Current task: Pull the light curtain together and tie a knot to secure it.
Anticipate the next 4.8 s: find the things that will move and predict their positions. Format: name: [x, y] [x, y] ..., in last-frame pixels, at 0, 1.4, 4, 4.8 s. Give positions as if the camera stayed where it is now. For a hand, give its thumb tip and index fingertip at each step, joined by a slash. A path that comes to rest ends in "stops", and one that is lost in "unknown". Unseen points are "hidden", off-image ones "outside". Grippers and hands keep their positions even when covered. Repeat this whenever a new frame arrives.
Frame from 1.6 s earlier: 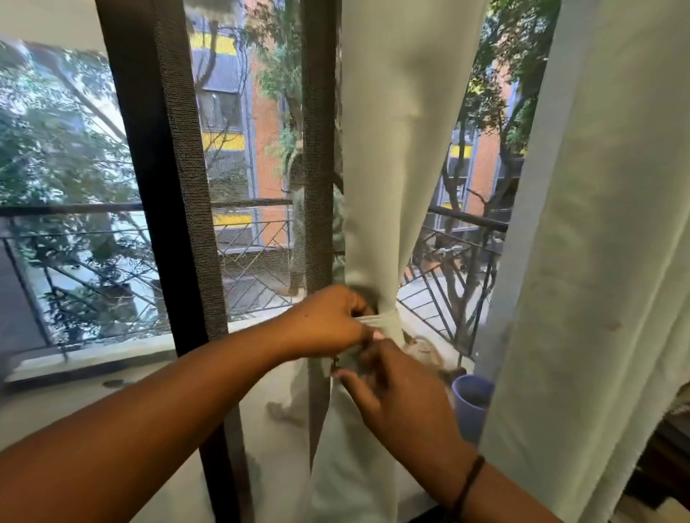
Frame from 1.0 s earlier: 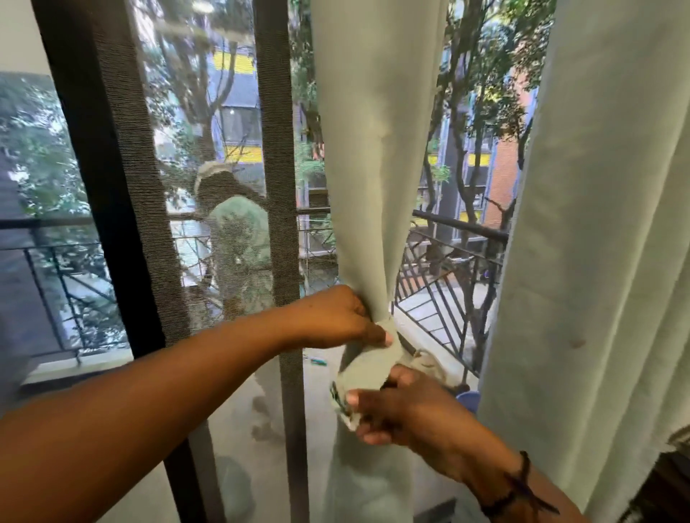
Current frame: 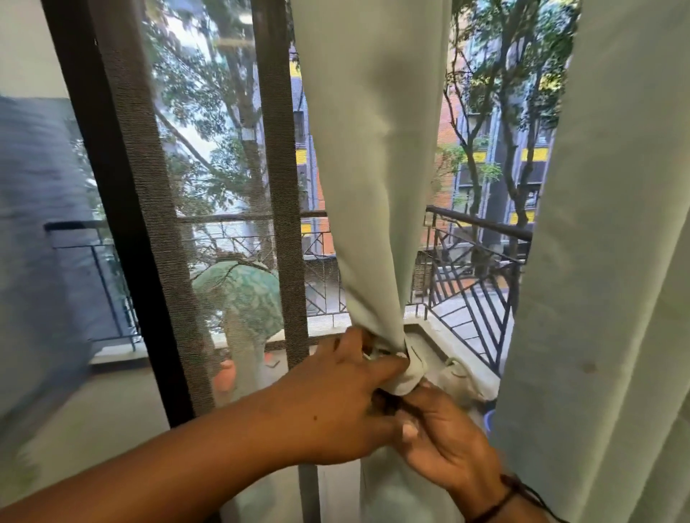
light grey-green curtain: [375, 259] [307, 280] [319, 274] [342, 283]
left hand: [411, 418]/[414, 358] [296, 366]/[271, 375] [314, 294]/[327, 302] [312, 338]/[311, 341]
right hand: [385, 377]/[364, 347] [277, 429]/[277, 396] [324, 350]/[324, 351] [358, 373]/[369, 390]

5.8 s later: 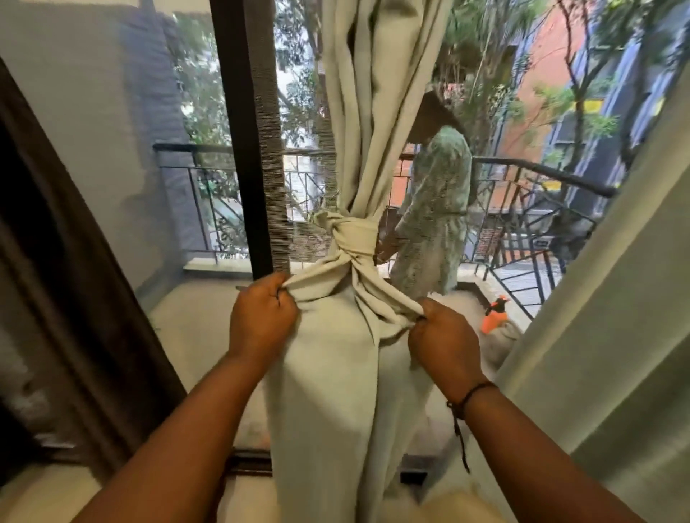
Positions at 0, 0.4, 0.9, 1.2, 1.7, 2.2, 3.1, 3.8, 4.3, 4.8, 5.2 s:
light grey-green curtain: [354, 264] [308, 324] [352, 299] [423, 206] [479, 126] [484, 115] hidden hidden hidden hidden hidden
light grey-green curtain: [609, 345] [609, 345] [609, 345] [609, 345] [609, 345] [609, 345] outside hidden outside outside outside
left hand: [280, 293]/[294, 291] [227, 304]/[235, 303] [280, 306]/[286, 309] [380, 208]/[366, 195] [439, 161]/[443, 175] [443, 153]/[422, 145] outside unknown
right hand: [421, 320]/[407, 313] [442, 365]/[433, 357] [402, 378]/[402, 362] [422, 305]/[420, 303] [476, 171]/[477, 166] [489, 184]/[487, 184] outside outside outside outside unknown

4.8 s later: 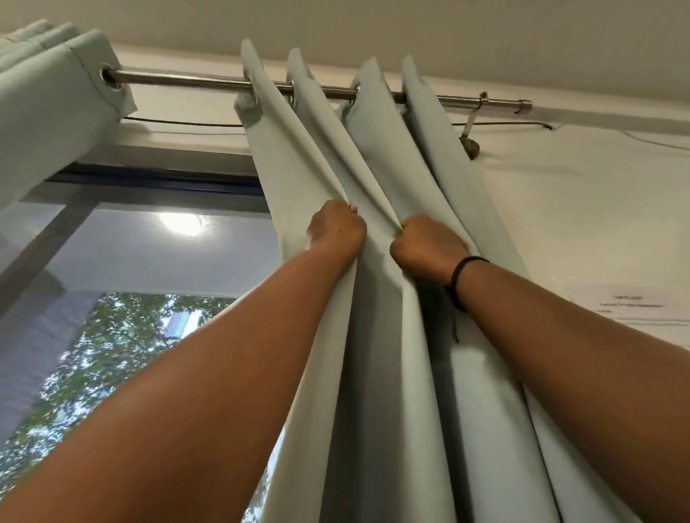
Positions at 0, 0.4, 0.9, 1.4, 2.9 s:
light grey-green curtain: [404, 307] [484, 293] [354, 274] [230, 255] [236, 273]
left hand: [350, 210]/[351, 223] [435, 184]/[436, 196] [309, 204]/[290, 194] [169, 200]/[185, 201] [198, 244]/[205, 223]
right hand: [401, 245]/[398, 248] [450, 192]/[447, 198] [378, 221]/[397, 210] [208, 151]/[223, 157] [236, 175]/[245, 178]

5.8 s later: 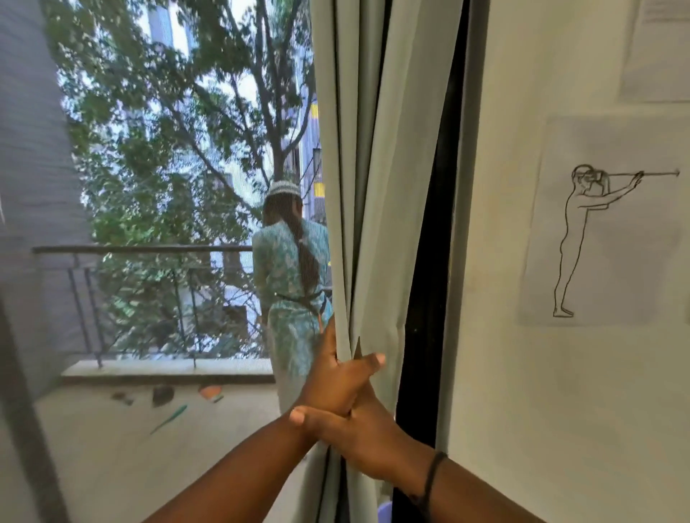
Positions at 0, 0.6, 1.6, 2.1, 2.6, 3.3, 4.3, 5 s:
light grey-green curtain: [372, 248] [342, 283] [285, 282] [334, 273] [332, 273] [325, 275] [334, 270] [357, 299]
left hand: [393, 351]/[362, 308] [310, 350]/[337, 354] [250, 347]/[256, 341] [317, 386]/[311, 337] [320, 387]/[303, 318] [301, 384]/[298, 371] [319, 408]/[321, 370] [387, 417]/[334, 349]
right hand: [276, 419]/[321, 339] [360, 353]/[366, 315] [350, 355]/[356, 372] [301, 338]/[307, 338] [321, 334]/[325, 341] [296, 334]/[298, 326] [306, 359]/[300, 363] [352, 397]/[359, 400]

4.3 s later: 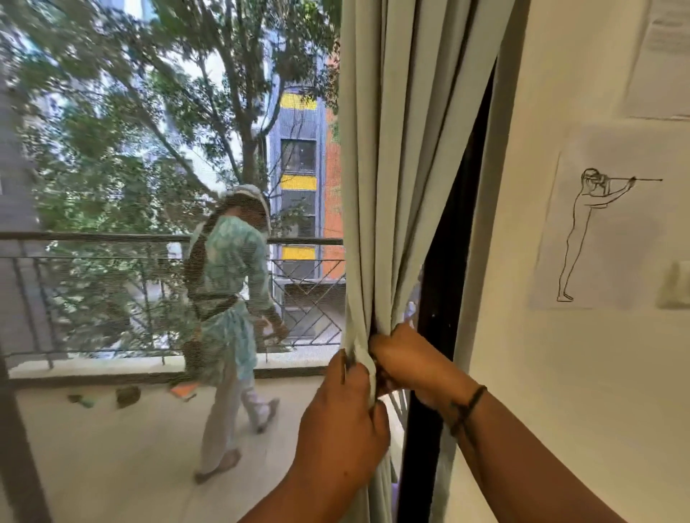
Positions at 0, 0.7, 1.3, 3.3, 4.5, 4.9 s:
light grey-green curtain: [386, 259] [410, 286] [388, 291] hidden [414, 282] [431, 287]
left hand: [380, 388]/[374, 354] [438, 393]/[392, 332] [388, 388]/[393, 360] unknown
right hand: [360, 343]/[352, 348] [410, 376]/[421, 378] [411, 345]/[402, 347] unknown

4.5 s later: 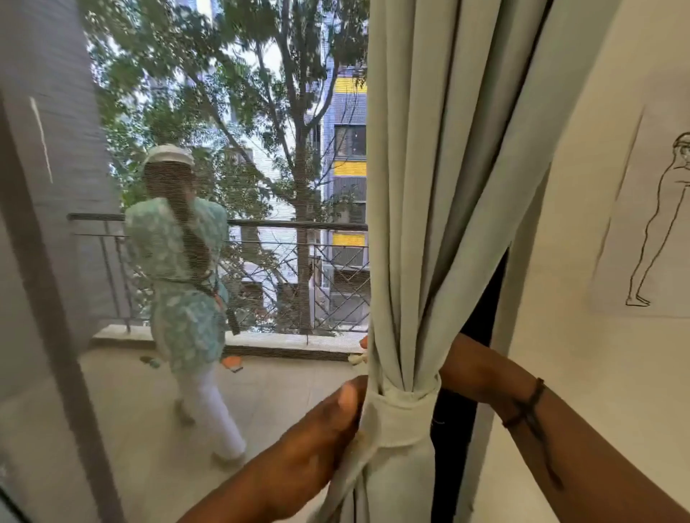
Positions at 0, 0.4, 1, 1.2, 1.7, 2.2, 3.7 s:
light grey-green curtain: [426, 270] [443, 277] [435, 316] [404, 301] [406, 287] [402, 274] [422, 283]
left hand: [391, 410]/[418, 368] [381, 419]/[316, 367] [359, 419]/[351, 417] [360, 397]/[343, 392] [439, 422]/[431, 408] [418, 385]/[418, 379] [429, 395]/[419, 383]

